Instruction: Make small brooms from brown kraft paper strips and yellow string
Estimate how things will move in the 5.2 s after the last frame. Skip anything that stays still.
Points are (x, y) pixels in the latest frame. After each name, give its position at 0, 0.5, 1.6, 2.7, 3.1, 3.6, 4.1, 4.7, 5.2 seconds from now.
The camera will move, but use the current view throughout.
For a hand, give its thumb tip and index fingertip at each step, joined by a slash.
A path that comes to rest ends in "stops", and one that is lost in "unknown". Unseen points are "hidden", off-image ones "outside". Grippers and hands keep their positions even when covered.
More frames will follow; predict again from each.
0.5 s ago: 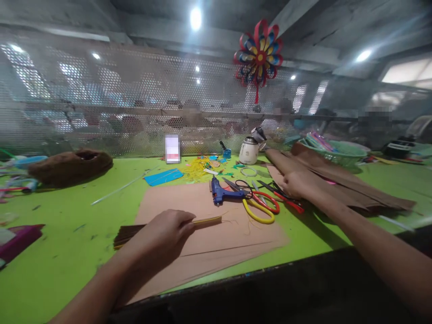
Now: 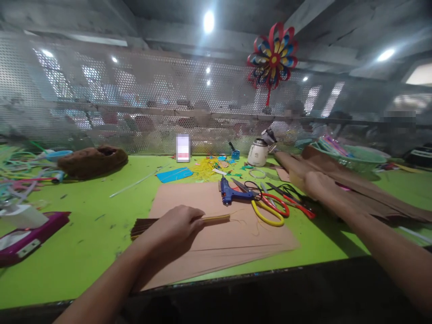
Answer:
bundle of brown paper strips: (179, 224) hidden (180, 240) (176, 245) (176, 246) (177, 244) (176, 243) (174, 248) (174, 248)
small kraft paper sheet: (273, 209) (236, 271) (220, 254) (210, 241) (210, 242) (213, 237) (212, 235) (210, 239) (208, 239)

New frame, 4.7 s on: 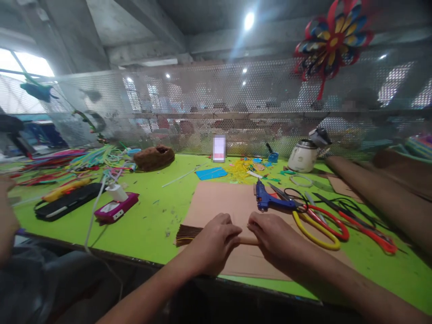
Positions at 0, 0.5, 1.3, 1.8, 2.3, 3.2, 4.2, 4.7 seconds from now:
small kraft paper sheet: (246, 238) (245, 238) (247, 243) (247, 244) (248, 245) (248, 248) (253, 250) (253, 247)
left hand: (242, 238)/(243, 242) (241, 238)/(240, 245) (238, 241)/(235, 251) (238, 243)/(235, 252) (242, 244)/(240, 249) (246, 246)/(242, 252) stops
right hand: (253, 226)/(255, 234) (256, 233)/(257, 240) (254, 244)/(260, 251) (253, 243)/(261, 250) (254, 245)/(261, 250) (255, 250)/(261, 251) (267, 243)/(260, 247) (263, 236)/(257, 241)

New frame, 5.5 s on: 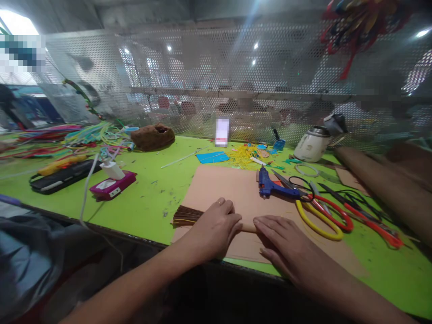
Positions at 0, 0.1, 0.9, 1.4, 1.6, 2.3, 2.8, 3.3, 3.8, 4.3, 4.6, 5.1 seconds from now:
bundle of brown paper strips: (213, 222) (212, 222) (214, 218) (213, 215) (214, 211) (214, 208) (218, 207) (217, 209) (215, 208) (218, 204) stops
small kraft paper sheet: (248, 228) (247, 227) (248, 223) (246, 220) (245, 215) (245, 212) (247, 213) (246, 214) (245, 213) (248, 210) stops
left hand: (243, 226)/(238, 231) (243, 225)/(238, 230) (243, 224)/(237, 227) (239, 219)/(233, 226) (238, 214)/(233, 219) (242, 213)/(233, 214) (241, 212)/(235, 217) (242, 213)/(235, 217) (243, 212)/(237, 217) (241, 209)/(240, 211) (241, 207)/(237, 214) (239, 204)/(236, 212)
right hand: (265, 250)/(252, 228) (265, 249)/(253, 227) (267, 250)/(256, 228) (262, 238)/(256, 231) (260, 232)/(253, 218) (257, 223)/(252, 215) (260, 223)/(252, 205) (265, 218)/(256, 205) (259, 215)/(258, 222) (258, 209)/(264, 223) (259, 210)/(263, 220) (259, 215)/(253, 215)

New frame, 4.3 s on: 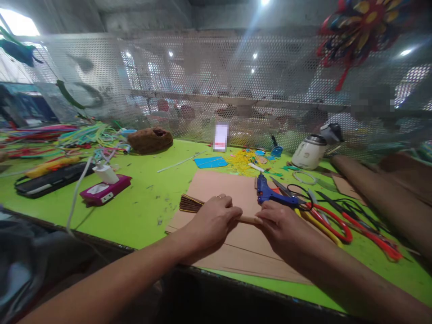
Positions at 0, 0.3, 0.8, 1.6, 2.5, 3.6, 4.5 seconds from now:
bundle of brown paper strips: (216, 212) (215, 211) (215, 210) (217, 211) (214, 200) (238, 157) (228, 160)
small kraft paper sheet: (247, 219) (246, 218) (244, 216) (245, 217) (249, 209) (252, 179) (241, 183)
left hand: (239, 217)/(238, 219) (239, 216)/(235, 222) (238, 212)/(234, 220) (239, 216)/(235, 219) (238, 211)/(235, 214) (262, 188)/(266, 194) (244, 173)/(246, 175)
right hand: (257, 218)/(263, 233) (258, 219)/(262, 229) (258, 224)/(252, 224) (257, 221)/(251, 223) (257, 218)/(250, 213) (264, 196)/(257, 205) (257, 208)/(258, 230)

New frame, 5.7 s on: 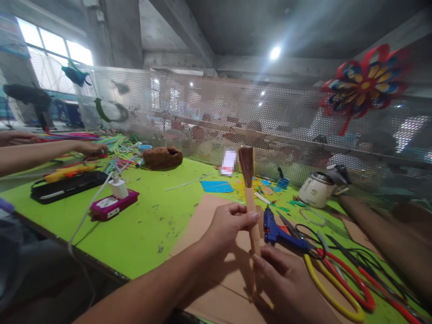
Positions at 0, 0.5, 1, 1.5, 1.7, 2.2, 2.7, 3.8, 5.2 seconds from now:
bundle of brown paper strips: (250, 194) (253, 197) (252, 200) (255, 199) (255, 198) (255, 198) (251, 198) (224, 194) (241, 191)
small kraft paper sheet: (253, 221) (256, 224) (256, 226) (259, 224) (259, 224) (259, 224) (256, 224) (239, 214) (245, 215)
yellow string: (254, 283) (257, 282) (256, 288) (273, 287) (277, 296) (276, 290) (267, 289) hidden (256, 282)
left hand: (262, 215)/(257, 216) (264, 218)/(261, 220) (263, 219)/(261, 222) (265, 219)/(262, 220) (269, 222)/(266, 223) (267, 223)/(262, 224) (263, 221)/(255, 222) (240, 203)/(233, 208) (252, 207)/(247, 208)
right hand: (254, 259)/(249, 267) (254, 257)/(249, 265) (255, 259)/(248, 263) (258, 252)/(258, 273) (258, 253)/(258, 274) (260, 254)/(251, 261) (256, 253)/(250, 264) (256, 255)/(250, 244) (265, 308)/(270, 322)

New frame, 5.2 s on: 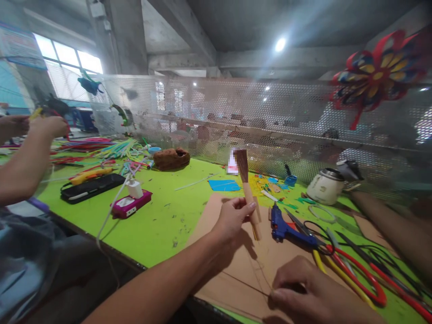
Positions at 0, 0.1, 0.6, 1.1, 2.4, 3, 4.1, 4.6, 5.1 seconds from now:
bundle of brown paper strips: (247, 189) (249, 189) (264, 193) (266, 196) (262, 200) (264, 198) (259, 190) (262, 186) (258, 191)
small kraft paper sheet: (252, 212) (254, 213) (268, 218) (268, 220) (267, 226) (267, 221) (255, 212) (259, 211) (258, 215)
yellow string: (264, 273) (266, 270) (261, 264) (261, 273) (267, 290) (267, 278) (255, 258) (260, 258) (261, 260)
left hand: (259, 204)/(254, 205) (262, 205)/(259, 206) (274, 218)/(278, 216) (275, 223)/(276, 224) (273, 221)/(273, 219) (278, 222)/(279, 220) (264, 207)/(264, 210) stops
right hand: (274, 296)/(278, 309) (277, 274)/(285, 296) (269, 244)/(265, 246) (267, 242)/(263, 254) (269, 242)/(263, 249) (265, 241)/(273, 259) (282, 234)/(275, 238) (289, 227)/(284, 226) (274, 238)/(267, 245)

